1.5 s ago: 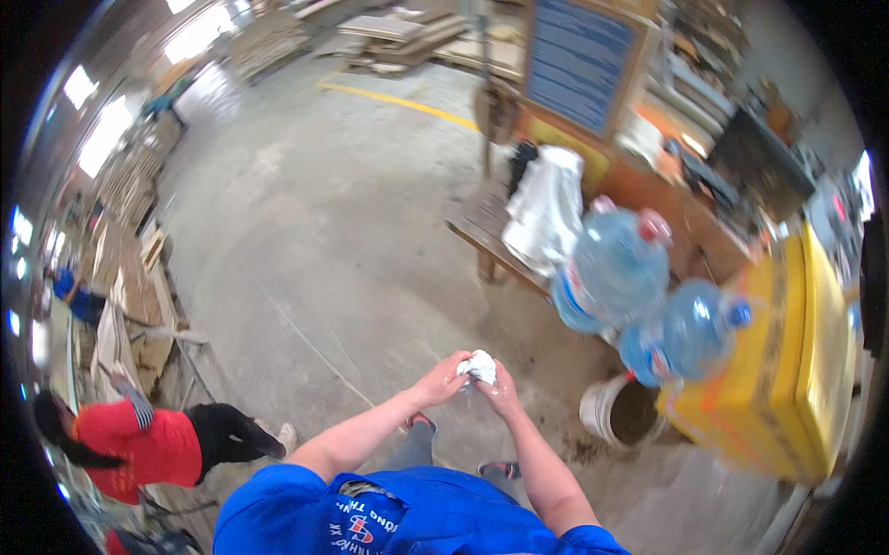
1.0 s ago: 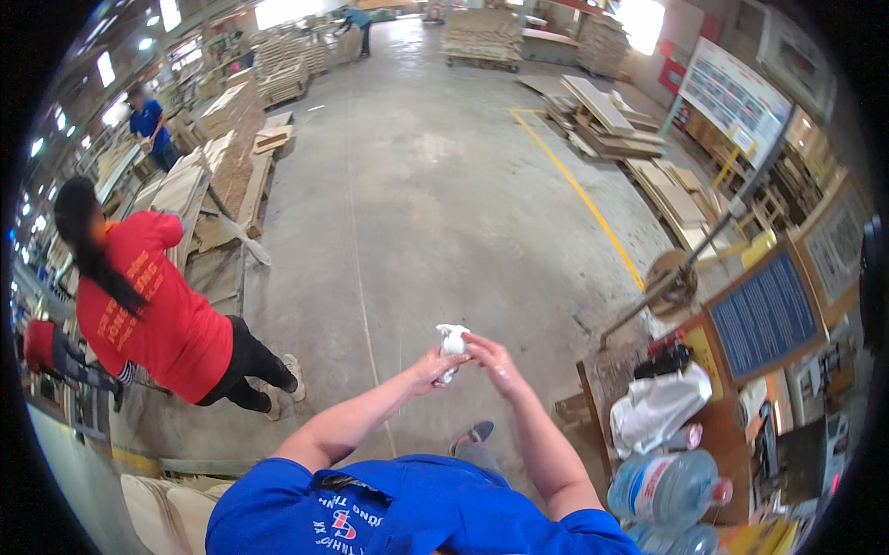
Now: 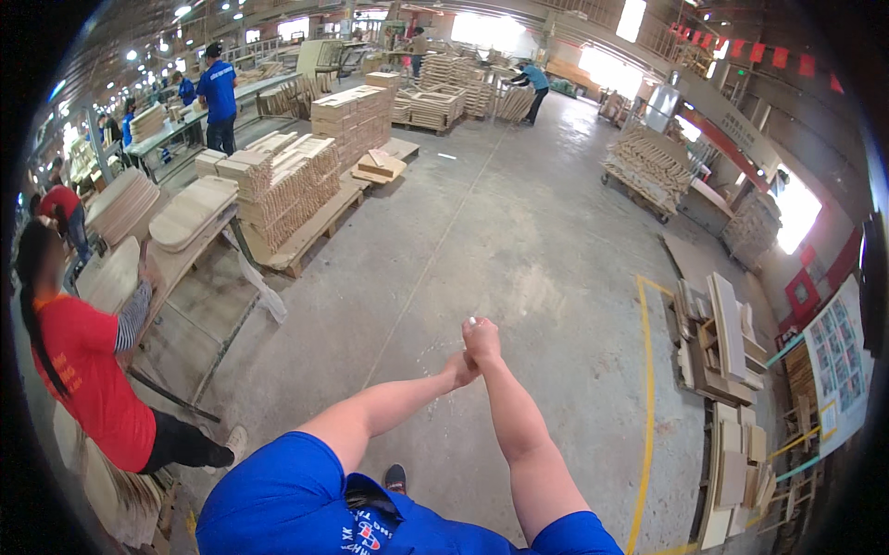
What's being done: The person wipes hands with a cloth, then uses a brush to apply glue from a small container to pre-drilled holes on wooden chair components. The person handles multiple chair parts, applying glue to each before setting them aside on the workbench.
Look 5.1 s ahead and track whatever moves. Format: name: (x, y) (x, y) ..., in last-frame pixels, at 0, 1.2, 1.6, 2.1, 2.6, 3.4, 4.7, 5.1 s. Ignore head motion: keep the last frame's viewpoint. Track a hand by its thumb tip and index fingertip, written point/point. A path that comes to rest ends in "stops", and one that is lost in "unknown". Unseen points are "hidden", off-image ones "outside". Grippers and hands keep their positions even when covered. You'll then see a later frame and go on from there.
white cloth: (471, 325) (551, 172) (549, 149) (538, 122) (524, 106) (493, 91) (420, 79) (405, 65)
left hand: (486, 361)/(485, 359) (516, 164)/(521, 168) (547, 139)/(551, 144) (529, 116)/(534, 118) (529, 104)/(537, 107) (493, 88)/(496, 90) (419, 75)/(422, 79) (401, 62)/(402, 66)
right hand: (463, 319)/(467, 324) (570, 160)/(568, 162) (547, 124)/(542, 125) (529, 107)/(526, 109) (529, 91)/(526, 93) (482, 87)/(482, 87) (421, 77)/(420, 81) (404, 64)/(400, 67)

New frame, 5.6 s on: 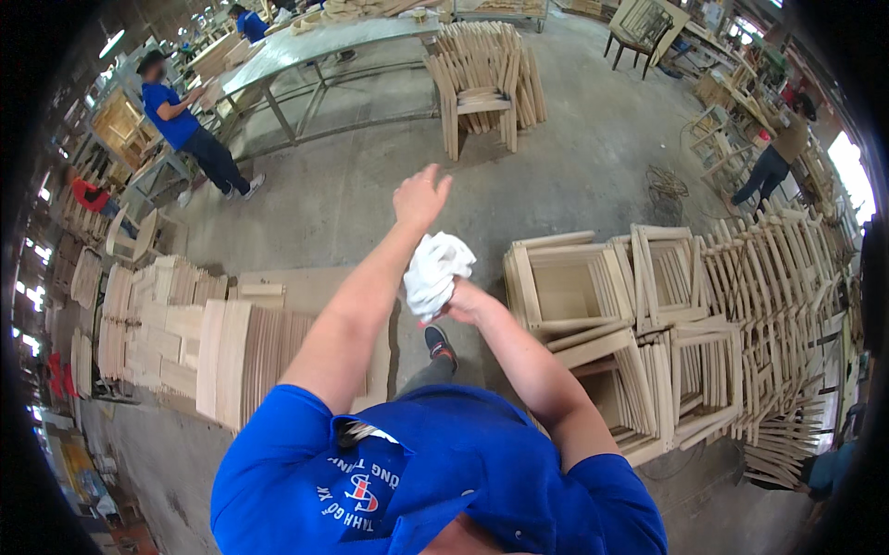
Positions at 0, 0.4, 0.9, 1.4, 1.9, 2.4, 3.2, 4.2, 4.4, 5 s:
white cloth: (436, 271) (416, 131) (447, 77) (425, 66) (399, 53) (398, 34) (364, 37) (343, 20) (349, 20) (359, 16)
left hand: (452, 175)/(438, 165) (376, 115)/(392, 109) (437, 51)/(436, 64) (424, 52)/(438, 54) (402, 38)/(409, 40) (366, 56)/(362, 46) (355, 31)/(352, 32) (342, 32)/(341, 21) (346, 30)/(346, 18) (352, 21)/(352, 11)
right hand: (421, 277)/(412, 280) (412, 114)/(400, 111) (450, 66)/(445, 68) (417, 66)/(411, 69) (396, 48)/(394, 52) (391, 36)/(386, 40) (355, 35)/(350, 39) (334, 19)/(333, 20) (348, 14)/(342, 19) (357, 10)/(351, 13)

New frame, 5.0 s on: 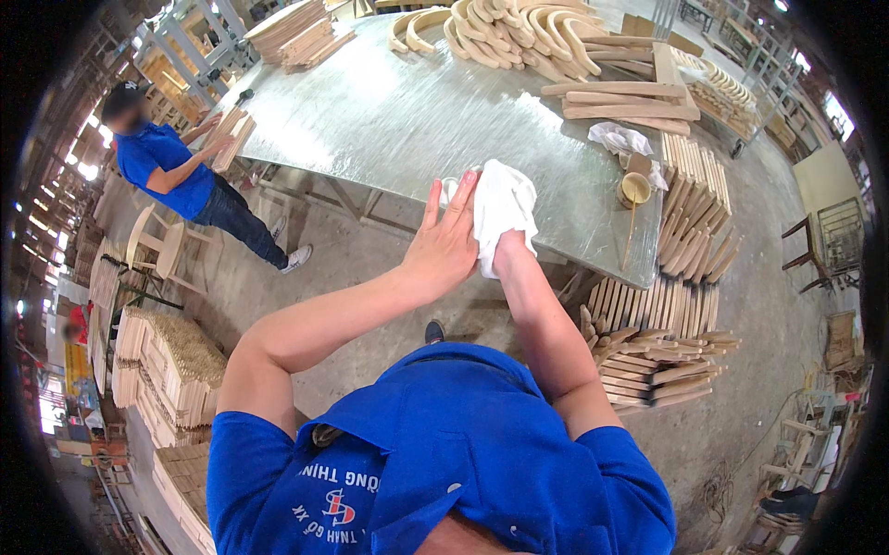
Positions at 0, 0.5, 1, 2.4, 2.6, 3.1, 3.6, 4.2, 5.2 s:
white cloth: (500, 208) (507, 206) (522, 216) (553, 208) (469, 227) (455, 198) (442, 209) (429, 214) (431, 211)
left hand: (467, 249)/(483, 198) (470, 256)/(484, 218) (488, 250)/(510, 222) (393, 149)/(497, 135) (418, 173)/(495, 170) (469, 188)/(495, 185) (447, 185)/(454, 166) (429, 195)/(441, 172) (446, 192)/(448, 171)
right hand: (502, 180)/(483, 173) (503, 175)/(491, 172) (506, 186)/(502, 184) (547, 182)/(543, 168) (448, 202)/(463, 178) (474, 214)/(454, 167) (455, 220)/(443, 172) (446, 232)/(428, 186) (437, 245)/(410, 200)

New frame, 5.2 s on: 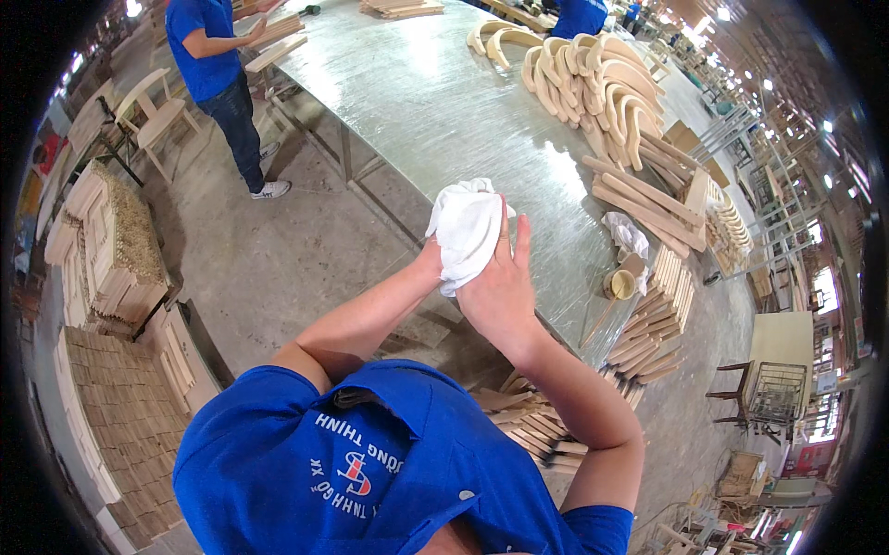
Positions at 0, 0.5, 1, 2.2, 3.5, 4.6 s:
white cloth: (465, 232) (438, 226) (446, 261) (461, 247) (443, 257) (453, 247)
left hand: (489, 223)/(499, 205) (445, 181)/(484, 190) (457, 229)/(463, 224) (498, 237)/(498, 225) (478, 258)/(481, 233) (484, 243)/(491, 235)
right hand: (461, 268)/(460, 216) (456, 283)/(457, 233) (428, 288)/(433, 240) (452, 289)/(460, 236) (456, 318)/(463, 253) (470, 327)/(481, 277)

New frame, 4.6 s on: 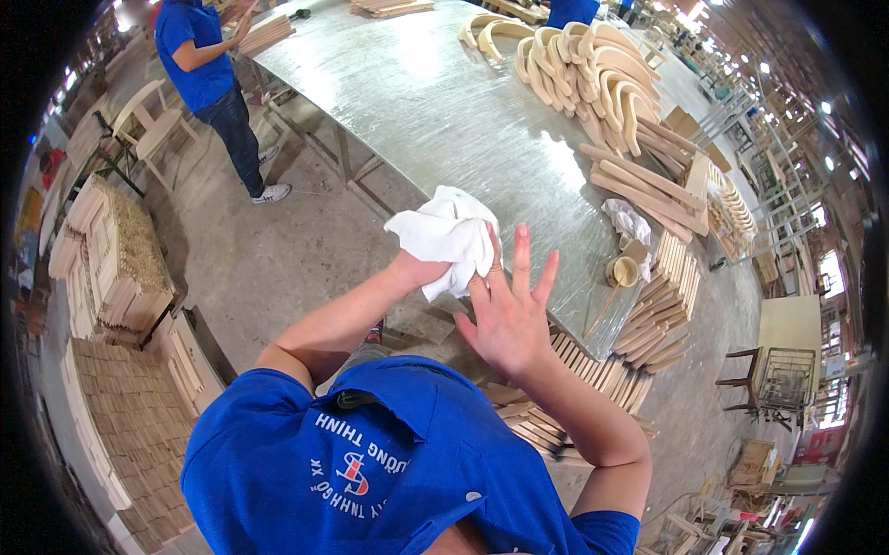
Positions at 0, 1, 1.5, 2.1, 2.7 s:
white cloth: (447, 239) (489, 259) (472, 229) (648, 207) (637, 236)
left hand: (477, 232)/(484, 224) (505, 248)/(512, 234) (472, 213)/(490, 206) (482, 155)/(494, 147) (520, 155)/(525, 155)
right hand: (467, 319)/(475, 267) (472, 299)/(482, 252) (504, 235)/(540, 201) (673, 209)/(668, 205) (695, 279)/(697, 280)

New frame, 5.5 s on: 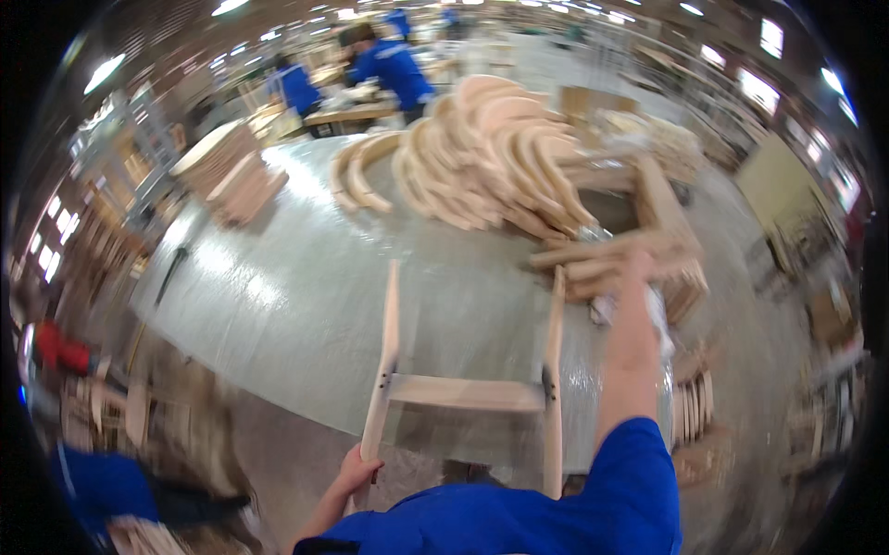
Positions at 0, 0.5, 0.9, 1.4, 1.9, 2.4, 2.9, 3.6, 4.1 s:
U-shaped wooden chair front-leg frame: (663, 205) (652, 129) (605, 1) (446, 250) (437, 325) stops
small glue cup with cardboard tab: (644, 367) (644, 367) (644, 367) (644, 367) (644, 367) (644, 367) (638, 377) (415, 391) (349, 376)
thin wooden glue brush: (643, 422) (643, 422) (643, 422) (643, 422) (643, 422) (649, 412) (689, 380) (461, 364) (392, 345)
left hand: (383, 463)/(377, 455) (396, 450)/(372, 447) (360, 423)/(326, 407) (325, 426)/(323, 417) (374, 411)/(367, 407) (635, 340)/(629, 345) (622, 355)/(622, 358) (389, 375)/(391, 370) (329, 374)/(335, 373)
right hand: (619, 225)/(616, 231) (633, 162)/(638, 165) (691, 122)/(694, 118) (555, 281)/(554, 279) (589, 372)/(574, 370) (661, 412)/(654, 406) (687, 377)/(688, 381) (450, 363)/(455, 368) (394, 335)/(392, 336)

